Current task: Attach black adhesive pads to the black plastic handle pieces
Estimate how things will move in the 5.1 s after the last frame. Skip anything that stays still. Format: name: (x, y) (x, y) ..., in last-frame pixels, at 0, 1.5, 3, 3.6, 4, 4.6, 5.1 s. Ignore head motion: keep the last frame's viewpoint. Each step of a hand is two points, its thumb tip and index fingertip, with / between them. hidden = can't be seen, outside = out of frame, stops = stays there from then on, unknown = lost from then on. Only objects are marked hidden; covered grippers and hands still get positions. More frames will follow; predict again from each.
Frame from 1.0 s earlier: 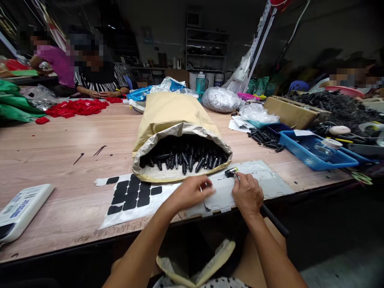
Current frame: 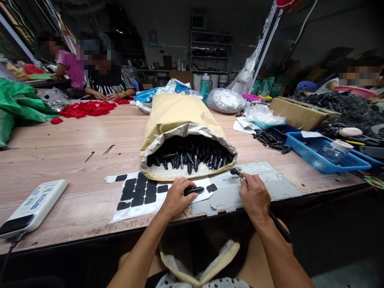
black plastic handle piece: hidden hidden hidden (192, 174) (187, 172) (193, 180) (196, 190)
left hand: (195, 193)/(196, 188) (194, 194)/(197, 188) (210, 249)/(211, 241) (191, 174)/(198, 172) (190, 173)/(191, 171) (194, 183)/(195, 179) (198, 192)/(199, 188)

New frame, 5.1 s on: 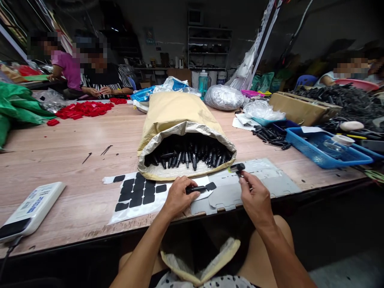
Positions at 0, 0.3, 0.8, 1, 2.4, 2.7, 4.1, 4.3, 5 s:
small hammer with black grip: (238, 168) (204, 185) (208, 181) (207, 184) (233, 171) (233, 172) (236, 169) (209, 179) (202, 184)
black plastic handle piece: (195, 190) (193, 190) (195, 189) (195, 190) (197, 234) hidden hidden hidden hidden
left hand: (197, 192)/(198, 188) (197, 192)/(200, 188) (197, 192)/(200, 188) (197, 192)/(199, 188) (200, 237)/(204, 229) unknown
right hand: (242, 180)/(239, 173) (215, 193)/(208, 185) (216, 192)/(210, 182) (217, 192)/(211, 184) (241, 179)/(239, 172) (241, 179)/(239, 172) (240, 178)/(236, 171) (218, 186)/(212, 179) (212, 190)/(206, 182)

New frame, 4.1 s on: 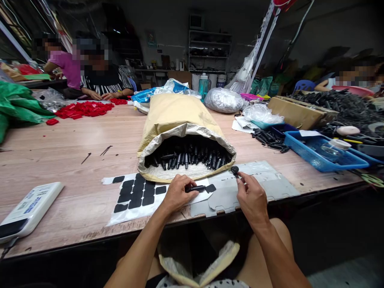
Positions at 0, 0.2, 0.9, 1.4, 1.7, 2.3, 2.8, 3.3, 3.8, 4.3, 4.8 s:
small hammer with black grip: (235, 171) (209, 181) (201, 185) (233, 176) (235, 175) (235, 175) (234, 176) (234, 175) (234, 174) (210, 186) (195, 190)
black plastic handle piece: (195, 189) (195, 190) (193, 189) (195, 190) (194, 188) (215, 255) hidden hidden hidden hidden hidden
black plastic handle piece: hidden hidden hidden hidden hidden hidden hidden hidden (191, 175) (193, 192) (190, 193)
left hand: (197, 192)/(196, 188) (196, 194)/(196, 189) (195, 193)/(196, 189) (193, 194)/(196, 189) (195, 191)/(196, 189) (211, 253)/(212, 256) (207, 250)/(208, 239) (192, 161)/(184, 161) (189, 179)/(189, 176) (195, 196)/(195, 191) (193, 198)/(193, 193)
right hand: (239, 180)/(236, 173) (218, 188)/(211, 181) (212, 192)/(206, 184) (241, 182)/(238, 176) (242, 181)/(241, 175) (241, 182)/(242, 173) (242, 182)/(241, 173) (241, 182)/(241, 173) (240, 181)/(242, 179) (218, 195)/(212, 189) (205, 199)/(199, 189)

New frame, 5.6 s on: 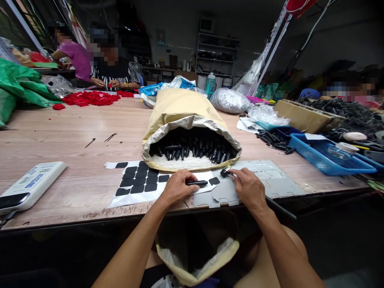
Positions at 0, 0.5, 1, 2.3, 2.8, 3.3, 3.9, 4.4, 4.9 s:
small hammer with black grip: (226, 172) (226, 171) (226, 170) (227, 171) (205, 170) (205, 176) (230, 171) stops
black plastic handle piece: (196, 183) (208, 199) hidden hidden hidden hidden hidden hidden hidden
black plastic handle piece: hidden hidden hidden (199, 179) (196, 178) (196, 179) (199, 179) (224, 236) (203, 235)
left hand: (197, 187)/(198, 183) (206, 203)/(208, 201) (200, 242)/(202, 232) (199, 182)/(199, 178) (199, 183)/(199, 180) (198, 183)/(200, 178) (195, 183)/(199, 179) (218, 233)/(222, 233) (210, 239)/(211, 232)
right hand: (236, 176)/(231, 171) (235, 175)/(233, 171) (235, 175)/(233, 171) (237, 175)/(234, 174) (214, 183)/(206, 173) (216, 183)/(210, 175) (240, 177)/(237, 172) stops

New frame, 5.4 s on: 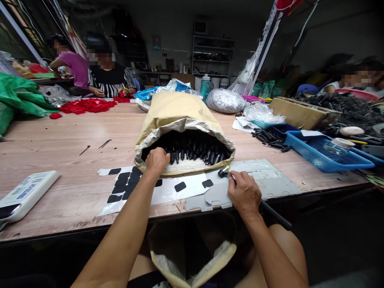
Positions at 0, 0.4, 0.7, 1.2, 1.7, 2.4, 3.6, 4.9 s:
small hammer with black grip: (224, 172) (223, 172) (223, 172) (202, 176) (202, 175) (219, 174) stops
black plastic handle piece: hidden (167, 155) (191, 184) (191, 185) (193, 184) (191, 185) hidden hidden
left hand: (170, 154)/(167, 156) (172, 160)/(169, 159) (194, 189)/(193, 184) (194, 189)/(192, 186) (193, 189)/(194, 186) (190, 190)/(191, 184) (206, 260)/(205, 255) (191, 186)/(192, 182)
right hand: (233, 178)/(231, 173) (233, 178)/(230, 173) (233, 178)/(231, 173) (212, 185)/(205, 179) (211, 186)/(204, 177) (230, 180)/(224, 175) stops

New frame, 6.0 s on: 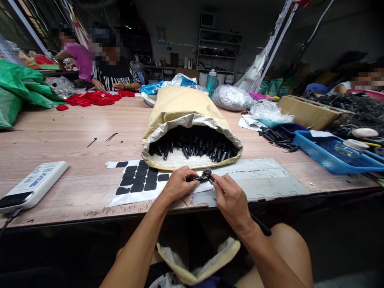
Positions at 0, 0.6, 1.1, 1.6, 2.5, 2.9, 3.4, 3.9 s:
small hammer with black grip: (207, 174) (235, 169) (235, 169) (235, 170) (235, 169) (235, 169) (209, 174) (210, 171)
black plastic handle piece: (196, 178) (200, 179) (217, 228) hidden hidden hidden hidden hidden
black plastic handle piece: hidden hidden hidden hidden (178, 153) (197, 179) stops
left hand: (198, 182)/(200, 179) (196, 182)/(199, 177) (207, 218)/(209, 214) (204, 240)/(205, 231) (181, 158)/(178, 157) (199, 183)/(199, 179) stops
right hand: (219, 181)/(212, 173) (244, 176)/(242, 170) (244, 176)/(242, 170) (245, 176)/(242, 170) (244, 176)/(242, 170) (245, 176)/(241, 170) (221, 181)/(213, 174) (219, 182)/(212, 173)

